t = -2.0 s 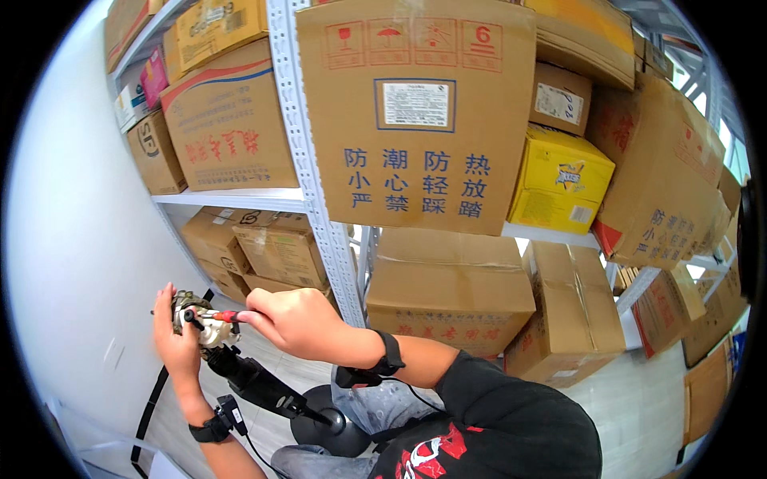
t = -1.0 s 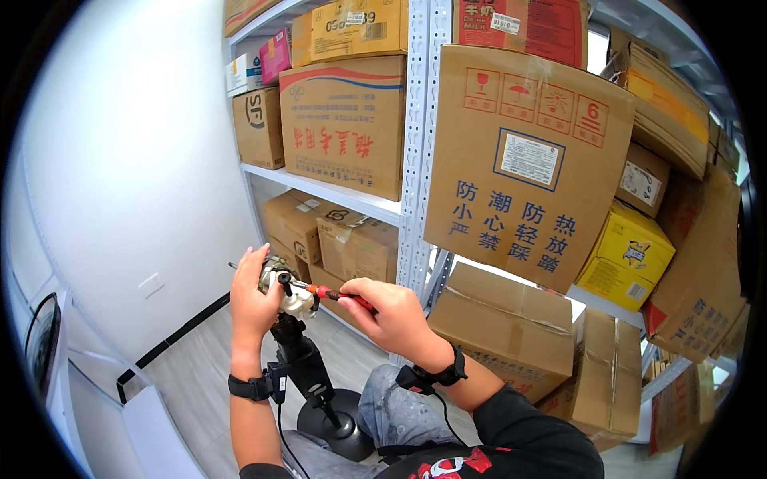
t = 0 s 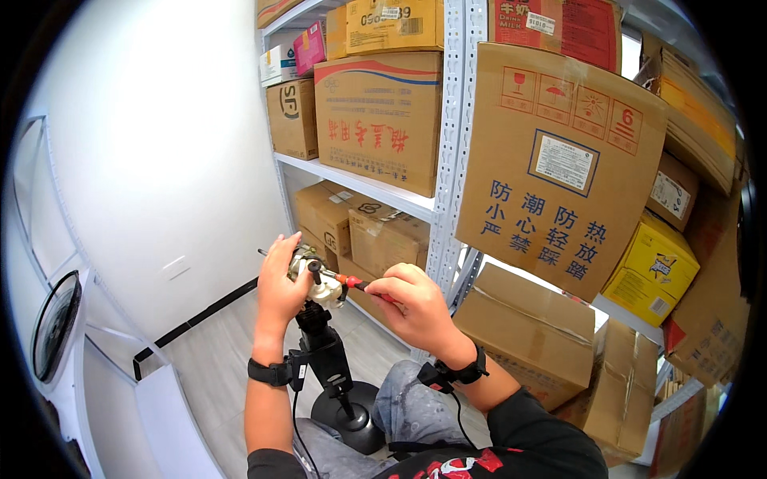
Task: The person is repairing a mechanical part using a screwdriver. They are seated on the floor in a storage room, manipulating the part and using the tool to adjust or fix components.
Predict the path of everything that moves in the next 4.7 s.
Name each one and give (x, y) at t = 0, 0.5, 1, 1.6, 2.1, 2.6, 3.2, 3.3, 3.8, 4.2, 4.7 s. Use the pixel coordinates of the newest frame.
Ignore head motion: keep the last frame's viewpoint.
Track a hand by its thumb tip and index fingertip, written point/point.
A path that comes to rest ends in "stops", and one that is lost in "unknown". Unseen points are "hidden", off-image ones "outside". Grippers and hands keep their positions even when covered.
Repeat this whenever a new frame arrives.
right hand: (375, 297)/(371, 287) (373, 296)/(372, 283) (375, 296)/(371, 288) (377, 286)/(386, 280) (380, 295)/(380, 281) (380, 293)/(379, 278) (378, 295)/(379, 284) (379, 294)/(381, 281) (382, 300)/(379, 290) (381, 296)/(387, 285) (386, 291)/(390, 282)

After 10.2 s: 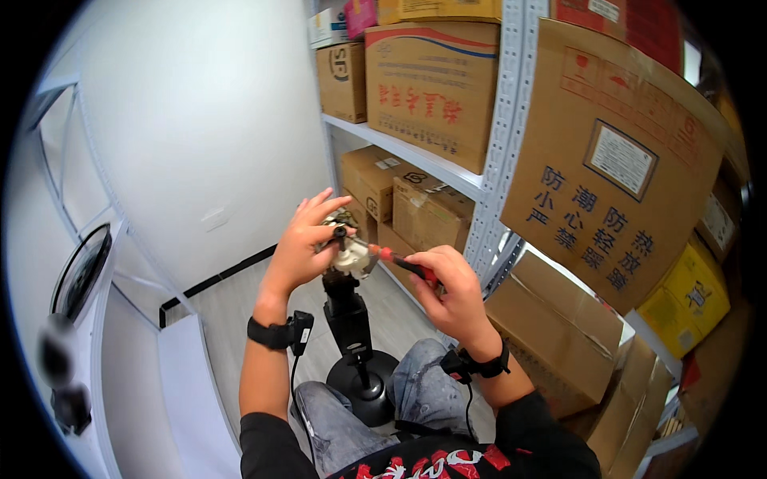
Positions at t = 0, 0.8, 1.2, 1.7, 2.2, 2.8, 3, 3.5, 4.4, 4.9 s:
red and black screwdriver: (397, 260) (391, 260) (406, 268) (414, 277) (446, 271) (433, 276) (439, 275) (440, 278) (397, 262) (379, 253)
small metal screw: hidden hidden hidden (288, 236) (160, 348) (99, 422) (90, 436) (92, 443) hidden hidden
left hand: (332, 243)/(350, 235) (331, 243)/(343, 233) (334, 244)/(348, 236) (284, 239)/(287, 232) (88, 384)/(86, 382) (92, 445)/(91, 441) (90, 443)/(89, 439) unknown
right hand: (413, 280)/(412, 263) (408, 282)/(407, 265) (423, 287)/(422, 269) (438, 292)/(443, 280) (462, 279)/(472, 272) (452, 282)/(460, 274) (456, 282)/(464, 274) (459, 284)/(468, 277) (366, 276)/(386, 238) (356, 264)/(369, 241)

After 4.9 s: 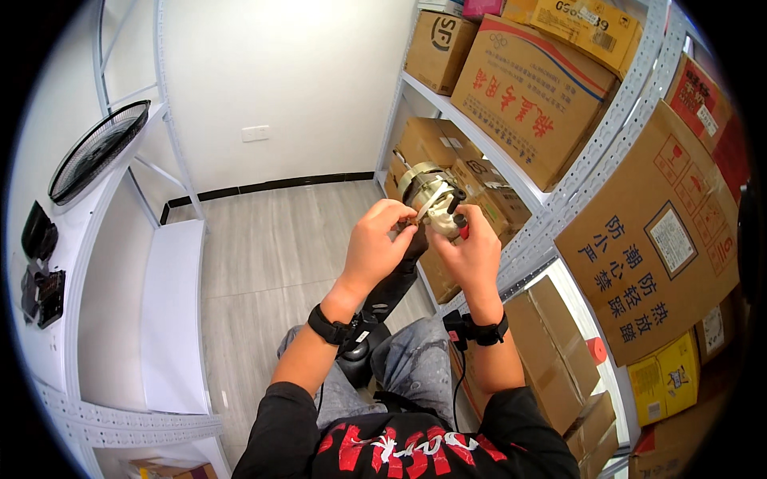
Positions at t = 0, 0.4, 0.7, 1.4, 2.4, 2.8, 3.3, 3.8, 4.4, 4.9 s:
red and black screwdriver: (463, 228) (467, 231) (460, 239) (462, 264) (447, 260) (427, 251) (428, 222) (437, 226) (450, 243) (473, 241)
cream plastic gearbox with black knob: (445, 218) (449, 221) (442, 225) (425, 219) (402, 211) (403, 213) (388, 203) (395, 210) (436, 224) (454, 225)
metal fan motor: (425, 188) (427, 190) (428, 190) (421, 186) (415, 182) (412, 182) (407, 179) (409, 181) (426, 186) (424, 188)
left hand: (413, 229)/(413, 214) (418, 230)/(416, 218) (412, 228)/(410, 218) (392, 224)/(391, 208) (377, 210)/(375, 200) (414, 221)/(379, 201) (398, 216)/(370, 198) (407, 229)/(375, 202) (428, 252)/(419, 212) (413, 228)/(410, 214)
right hand: (436, 228)/(457, 212) (443, 234)/(460, 214) (434, 238)/(455, 221) (431, 255)/(447, 227) (438, 264)/(447, 235) (421, 249)/(430, 223) (421, 221)/(429, 211) (425, 227)/(432, 215) (420, 242)/(445, 216) (441, 239)/(459, 218)

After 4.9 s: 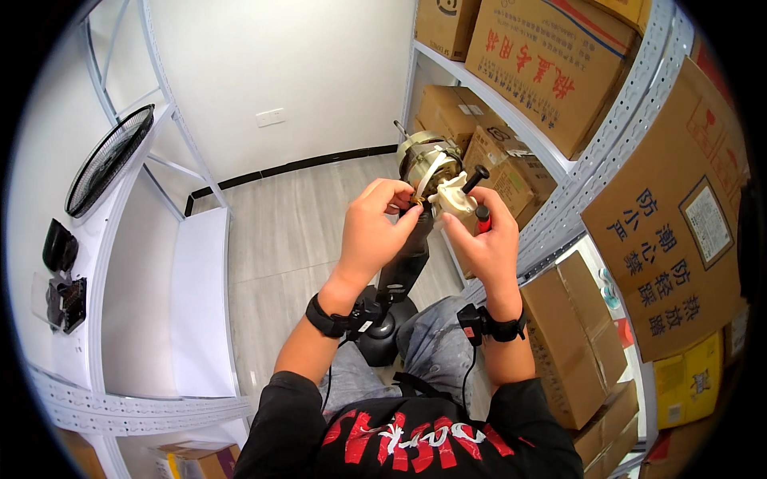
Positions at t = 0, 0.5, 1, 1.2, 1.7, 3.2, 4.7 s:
red and black screwdriver: (483, 218) (490, 221) (487, 222) (488, 223) (482, 222) (476, 219) (469, 210)
cream plastic gearbox with black knob: (458, 201) (464, 202) (459, 198) (461, 197) (456, 198) (446, 192) (434, 185)
right hand: (447, 217)/(467, 192) (455, 220)/(472, 194) (449, 218)/(469, 192) (453, 219)/(473, 193) (452, 216)/(469, 192) (443, 212)/(462, 188) (435, 212)/(449, 178)

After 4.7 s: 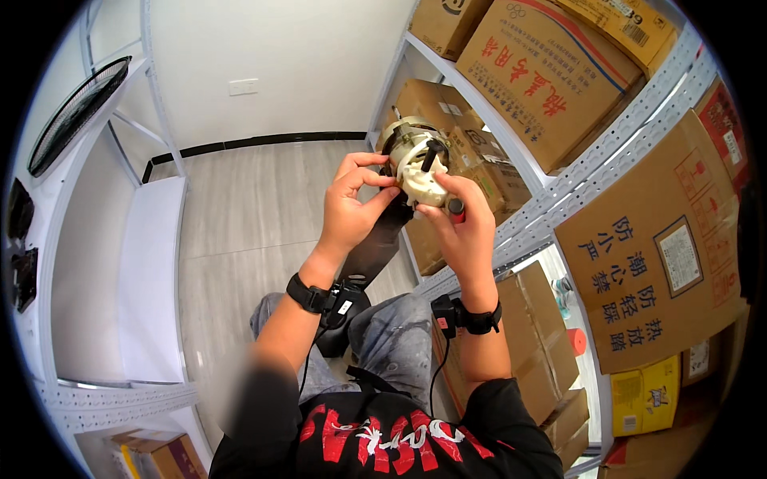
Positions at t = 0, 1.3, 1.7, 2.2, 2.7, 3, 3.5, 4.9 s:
red and black screwdriver: (457, 212) (471, 208) (472, 210) (468, 211) (470, 210) (458, 208) (452, 191) (443, 199)
cream plastic gearbox with black knob: (423, 181) (434, 183) (437, 183) (434, 182) (433, 182) (420, 180) (401, 174) (415, 177)
left hand: (396, 189)/(392, 184) (404, 191)/(397, 185) (406, 189)/(397, 182) (407, 184)/(395, 176) (403, 182)/(395, 173) (398, 179)/(388, 171) (380, 177)/(370, 167) (393, 181)/(382, 153)
right hand: (420, 208)/(440, 175) (431, 207)/(447, 174) (430, 208)/(446, 177) (429, 208)/(445, 176) (436, 205)/(445, 175) (421, 207)/(441, 174) (401, 204)/(440, 153) (402, 200)/(450, 152)

